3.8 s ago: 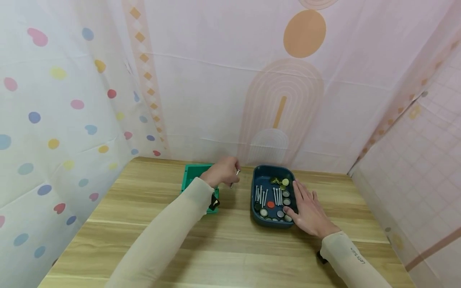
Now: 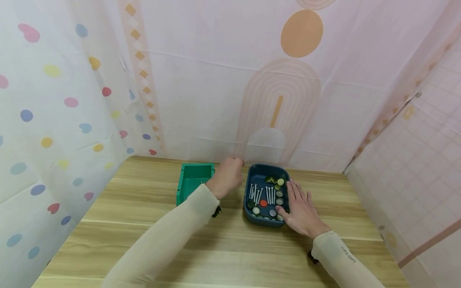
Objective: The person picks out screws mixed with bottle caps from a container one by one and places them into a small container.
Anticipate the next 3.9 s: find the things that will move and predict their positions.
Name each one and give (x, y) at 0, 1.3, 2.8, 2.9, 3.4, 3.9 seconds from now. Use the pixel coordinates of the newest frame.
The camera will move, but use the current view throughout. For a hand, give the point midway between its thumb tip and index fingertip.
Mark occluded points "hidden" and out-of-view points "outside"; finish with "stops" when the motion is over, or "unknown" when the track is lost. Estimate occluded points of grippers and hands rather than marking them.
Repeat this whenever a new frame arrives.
left hand: (232, 171) (259, 182) (256, 187) (256, 187) (257, 188) (253, 184)

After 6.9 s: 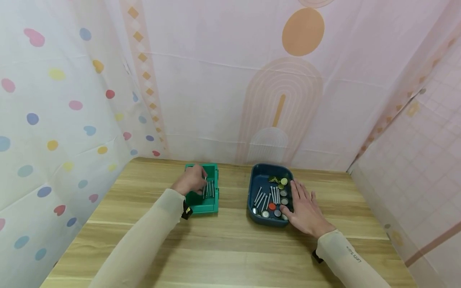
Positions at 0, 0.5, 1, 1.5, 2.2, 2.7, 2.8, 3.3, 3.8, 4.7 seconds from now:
long silver screw: (202, 182) hidden hidden hidden (192, 193) stops
left hand: (196, 179) (194, 179) (201, 174) (222, 171) (259, 184) (259, 188) (259, 187) (258, 186) (259, 187) (258, 191)

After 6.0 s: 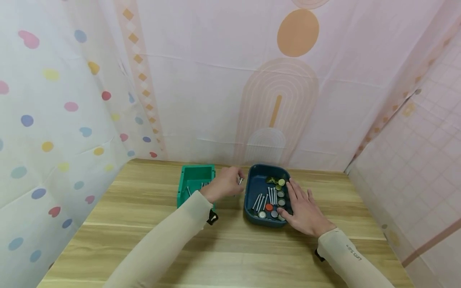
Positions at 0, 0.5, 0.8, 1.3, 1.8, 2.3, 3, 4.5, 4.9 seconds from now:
long silver screw: (239, 184) (222, 179) (213, 180) (202, 182) (200, 183) (199, 184) hidden (192, 191) (192, 191)
left hand: (232, 182) (216, 179) (206, 179) (196, 180) (194, 180) (194, 180) (191, 184) (221, 173) (245, 180)

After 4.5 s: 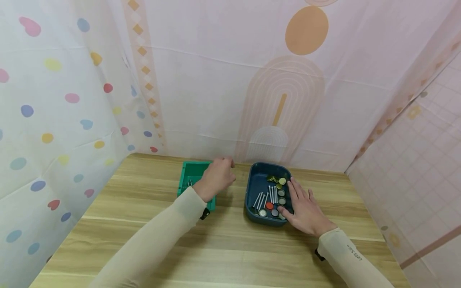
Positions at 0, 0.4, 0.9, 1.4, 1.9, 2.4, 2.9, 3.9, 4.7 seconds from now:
long silver screw: (257, 200) (257, 200) (257, 200) hidden hidden hidden hidden hidden (255, 188)
left hand: (223, 171) (247, 178) (254, 188) (255, 187) (257, 187) (256, 190) (256, 191) (254, 192) (247, 183)

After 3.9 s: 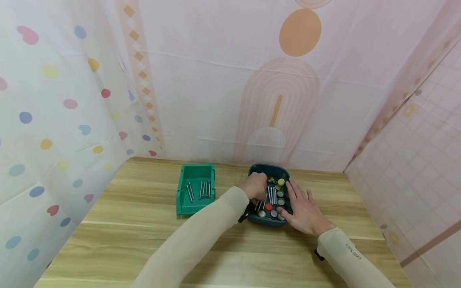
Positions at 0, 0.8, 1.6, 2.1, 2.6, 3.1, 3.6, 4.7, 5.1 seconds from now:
long silver screw: hidden (254, 189) (234, 183) (221, 182) (210, 182) (203, 180) (200, 182) (195, 191) (195, 191)
left hand: (252, 193) (245, 185) (225, 179) (213, 178) (202, 178) (196, 177) (192, 178) (195, 174) (206, 170)

